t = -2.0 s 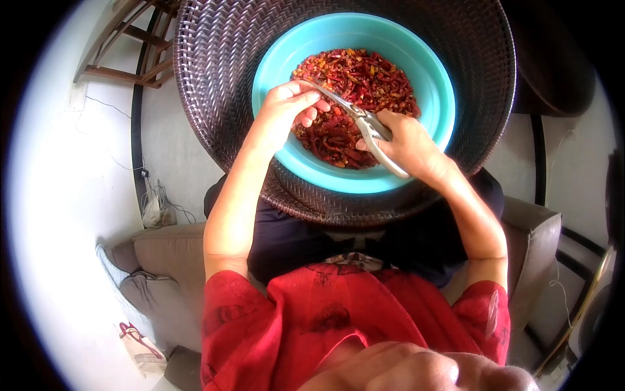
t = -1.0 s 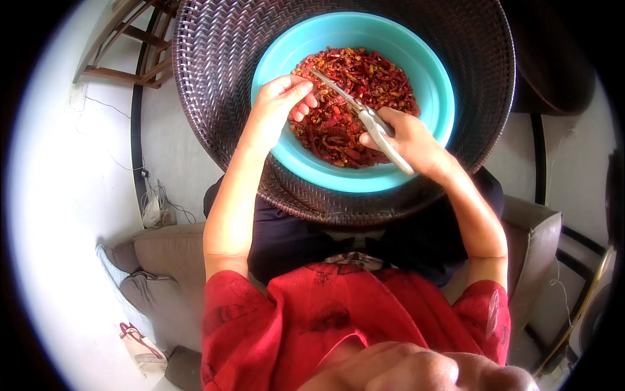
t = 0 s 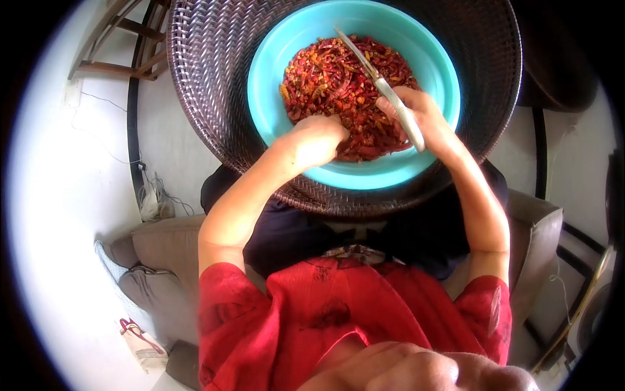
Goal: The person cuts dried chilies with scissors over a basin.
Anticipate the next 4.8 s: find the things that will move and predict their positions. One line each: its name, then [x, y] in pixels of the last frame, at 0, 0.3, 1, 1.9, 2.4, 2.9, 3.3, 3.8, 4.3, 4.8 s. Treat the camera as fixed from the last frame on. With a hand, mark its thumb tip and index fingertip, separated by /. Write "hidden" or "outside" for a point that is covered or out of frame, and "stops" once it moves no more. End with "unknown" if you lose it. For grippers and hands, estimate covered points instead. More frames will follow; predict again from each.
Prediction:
gray-handled scissors: [381, 84] [375, 97] [368, 100] stops
handful of dried red chilies: hidden [336, 118] [320, 84] [316, 80] [319, 82] [323, 87] [323, 87] [324, 85] [314, 81] [318, 80]
left hand: [330, 149]/[338, 138] [334, 129]/[338, 123] [329, 90]/[333, 94] [318, 83]/[327, 79] [322, 86]/[328, 84] [330, 93]/[336, 96] [321, 87]/[329, 86] [322, 89]/[331, 86] [319, 83]/[326, 90] [317, 83]/[327, 79]
right hand: [377, 103]/[383, 110] [376, 108]/[379, 130] [371, 134]/[393, 110] [372, 134]/[391, 119] [375, 132]/[395, 113] [371, 131]/[390, 114] [370, 138]/[391, 115] [370, 133]/[393, 105] [372, 134]/[390, 123] [373, 136]/[397, 112]

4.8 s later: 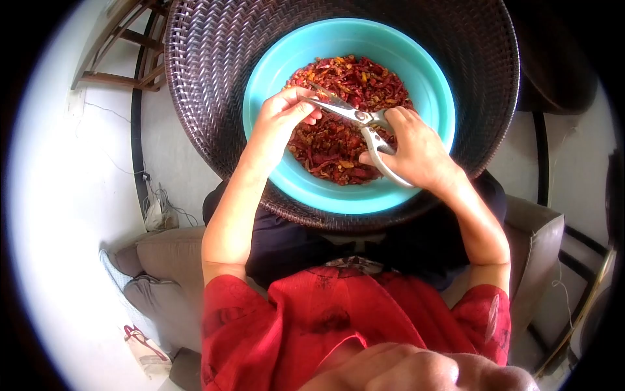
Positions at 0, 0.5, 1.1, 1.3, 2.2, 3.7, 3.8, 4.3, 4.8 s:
gray-handled scissors: [364, 119] [362, 123] [361, 126] [365, 121] [373, 113] [381, 115] [380, 115] [370, 123] [369, 124]
left hand: [312, 103]/[321, 99] [312, 103]/[319, 103] [321, 110]/[328, 110] [312, 103]/[322, 102] [319, 127]/[323, 121] [307, 92]/[318, 91] [304, 91]/[319, 90] [310, 99]/[328, 107] [311, 95]/[321, 107]
right hand: [367, 155]/[392, 130] [370, 151]/[385, 140] [361, 154]/[382, 140] [361, 157]/[385, 137] [374, 138]/[395, 137] [375, 143]/[387, 134] [374, 143]/[386, 135] [365, 154]/[384, 138] [366, 156]/[381, 142]

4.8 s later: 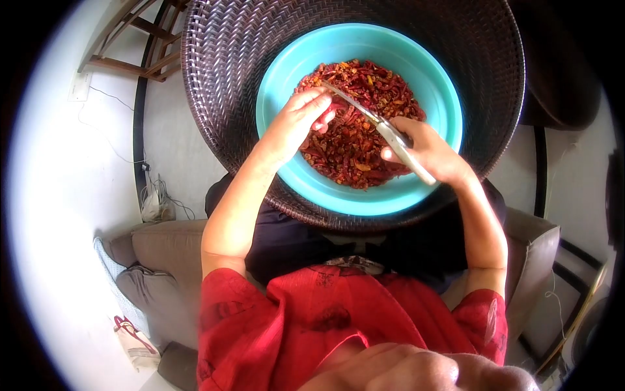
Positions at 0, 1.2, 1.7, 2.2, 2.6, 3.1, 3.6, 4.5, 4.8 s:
handful of dried red chilies: [327, 107] [323, 93] [323, 99] [330, 108] [321, 99] [318, 102] [320, 94] [325, 98] [318, 97]
left hand: [328, 93]/[336, 106] [320, 91]/[340, 87] [317, 94]/[336, 100] [327, 100]/[339, 111] [312, 96]/[331, 82] [322, 96]/[328, 83] [315, 88]/[318, 90] [323, 95]/[327, 93] [320, 93]/[324, 92]
right hand: [378, 156]/[391, 144] [380, 139]/[389, 138] [373, 158]/[392, 139] stops

